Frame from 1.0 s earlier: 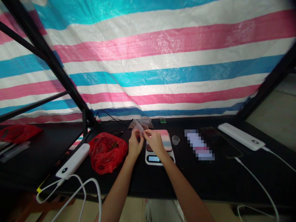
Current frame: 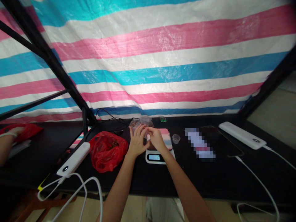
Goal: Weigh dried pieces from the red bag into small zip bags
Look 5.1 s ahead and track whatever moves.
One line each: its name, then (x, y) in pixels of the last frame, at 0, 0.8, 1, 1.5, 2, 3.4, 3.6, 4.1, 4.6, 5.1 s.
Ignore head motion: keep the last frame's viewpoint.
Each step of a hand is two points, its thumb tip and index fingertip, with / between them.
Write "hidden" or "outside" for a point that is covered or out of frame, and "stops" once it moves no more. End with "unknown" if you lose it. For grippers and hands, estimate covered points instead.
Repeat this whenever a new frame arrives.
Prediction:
red plastic bag: (108, 152) (108, 152) (108, 152) (108, 152) (108, 152) (108, 152) (107, 155) (109, 168) (111, 168) (115, 161)
small clear plastic cup: (176, 139) (176, 139) (176, 139) (176, 139) (176, 139) (171, 139) (132, 147) (113, 165) (116, 165) (123, 161)
small clear zip bag: (145, 133) (143, 133) (143, 133) (143, 132) (144, 131) (152, 145) stops
left hand: (148, 139)/(148, 128) (148, 136)/(143, 126) (148, 137)/(143, 126) (147, 135)/(142, 125) (145, 135)/(143, 125) (104, 156)/(106, 148) (120, 175)/(122, 165) (105, 164)/(105, 150) (112, 150)/(111, 150) (111, 149)/(109, 145)
right hand: (148, 131)/(142, 130) (146, 131)/(144, 129) (147, 130)/(144, 129) (149, 128)/(146, 126) (144, 131)/(143, 132) (166, 141)/(169, 134) (131, 152)/(130, 143) (116, 170)/(110, 161) (116, 172)/(116, 158) (124, 166)/(123, 152)

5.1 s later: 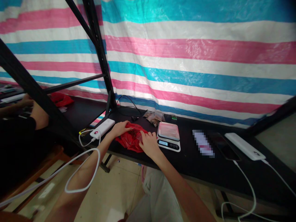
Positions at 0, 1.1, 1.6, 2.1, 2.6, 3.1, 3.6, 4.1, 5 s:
red plastic bag: (131, 138) (136, 137) (135, 138) (133, 134) (133, 133) stops
small clear plastic cup: (140, 138) (140, 136) (138, 136) (139, 134) (175, 131) (186, 136) stops
small clear zip bag: (169, 130) (169, 130) (169, 130) (169, 130) (169, 130) (172, 130) (171, 127) (158, 117) (157, 118)
left hand: (131, 127)/(129, 124) (132, 125)/(134, 124) (131, 127)/(130, 125) (126, 124)/(127, 122) (135, 124)/(134, 118) (178, 134)/(177, 125) (175, 127)/(175, 122) (152, 113)/(159, 112) (152, 114)/(157, 111)
right hand: (140, 141)/(141, 132) (140, 139)/(140, 135) (139, 139)/(138, 135) (139, 138)/(138, 132) (172, 132)/(174, 127) (184, 140)/(188, 134) (187, 146)/(186, 140) (180, 147)/(177, 145) (178, 146)/(178, 148)

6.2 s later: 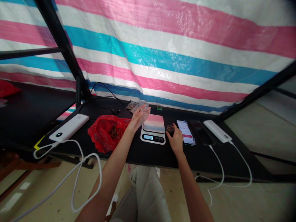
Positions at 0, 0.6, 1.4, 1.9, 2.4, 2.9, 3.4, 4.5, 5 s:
red plastic bag: (108, 133) (108, 133) (108, 133) (108, 133) (108, 133) (111, 132) (108, 134) (109, 141) (106, 141)
small clear plastic cup: (170, 129) (168, 118) (159, 112) (171, 122) (172, 128) (129, 140) (122, 139) (123, 133) (122, 134)
small clear zip bag: (144, 110) (156, 119) (153, 117) (155, 122) (153, 123) stops
left hand: (144, 113)/(146, 106) (160, 124)/(158, 113) (158, 120)/(155, 111) (158, 121)/(157, 110) (145, 124)/(148, 122) (126, 125)/(130, 118) (118, 115)/(120, 113) (112, 121)/(119, 119) (103, 133)/(101, 136)
right hand: (168, 130)/(173, 123) (165, 119)/(166, 114) (161, 116)/(153, 111) (170, 124)/(172, 119) (171, 130)/(175, 124) (129, 145)/(130, 134) (119, 143)/(122, 136) (122, 139)/(122, 132) (122, 137)/(121, 132)

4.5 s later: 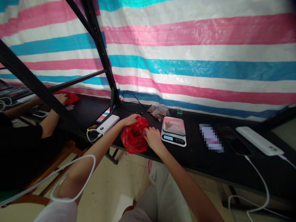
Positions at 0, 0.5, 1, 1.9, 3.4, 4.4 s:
red plastic bag: (135, 136) (133, 137) (135, 135) (138, 135) (131, 134) (134, 127)
small clear plastic cup: (145, 132) (144, 132) (144, 133) (143, 134) (148, 131) (191, 138)
left hand: (137, 121)/(142, 120) (130, 130)/(128, 132) (133, 124)/(135, 123) (133, 123)/(134, 121) (130, 123)/(130, 122) (149, 137)/(154, 133)
right hand: (145, 136)/(145, 131) (145, 135)/(144, 131) (144, 137)/(144, 131) (144, 137)/(143, 131) (146, 134)/(149, 128) (189, 142)/(191, 136)

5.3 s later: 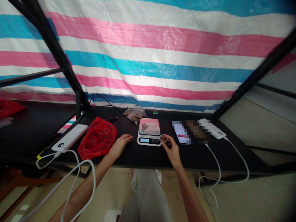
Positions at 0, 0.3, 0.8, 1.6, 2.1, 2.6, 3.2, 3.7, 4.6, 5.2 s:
left hand: (130, 141)/(135, 139) (130, 141)/(135, 140) (106, 132)/(108, 131) (96, 136)/(101, 135) (118, 145)/(118, 143) (121, 144)/(121, 143) (124, 142)/(126, 142) (127, 142)/(127, 144) (95, 133)/(96, 134) (96, 131)/(96, 132)

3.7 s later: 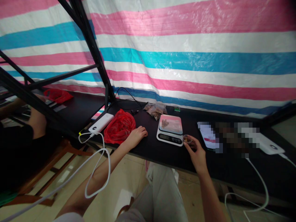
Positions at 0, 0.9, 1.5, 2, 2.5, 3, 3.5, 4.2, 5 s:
red plastic bag: (119, 126) (122, 127) (122, 127) (113, 130) (113, 130) (113, 130) (113, 130) (113, 130) (121, 131)
small clear plastic cup: (187, 139) (187, 139) (187, 140) (188, 140) (191, 126) (182, 115) (183, 112) (168, 128) (133, 135)
left hand: (147, 135)/(146, 137) (119, 122)/(120, 123) (121, 120)/(120, 122) (178, 132)/(179, 119) (180, 129)/(181, 118) (178, 122)/(178, 111) (178, 119)/(179, 111) (135, 117)/(138, 108) (123, 116)/(126, 112)
right hand: (185, 142)/(187, 136) (185, 142)/(188, 136) (185, 142)/(187, 136) (186, 143)/(190, 135) (190, 130)/(190, 123) (182, 118)/(178, 111) (186, 114)/(181, 109) (168, 131)/(166, 124) (133, 138)/(132, 132)

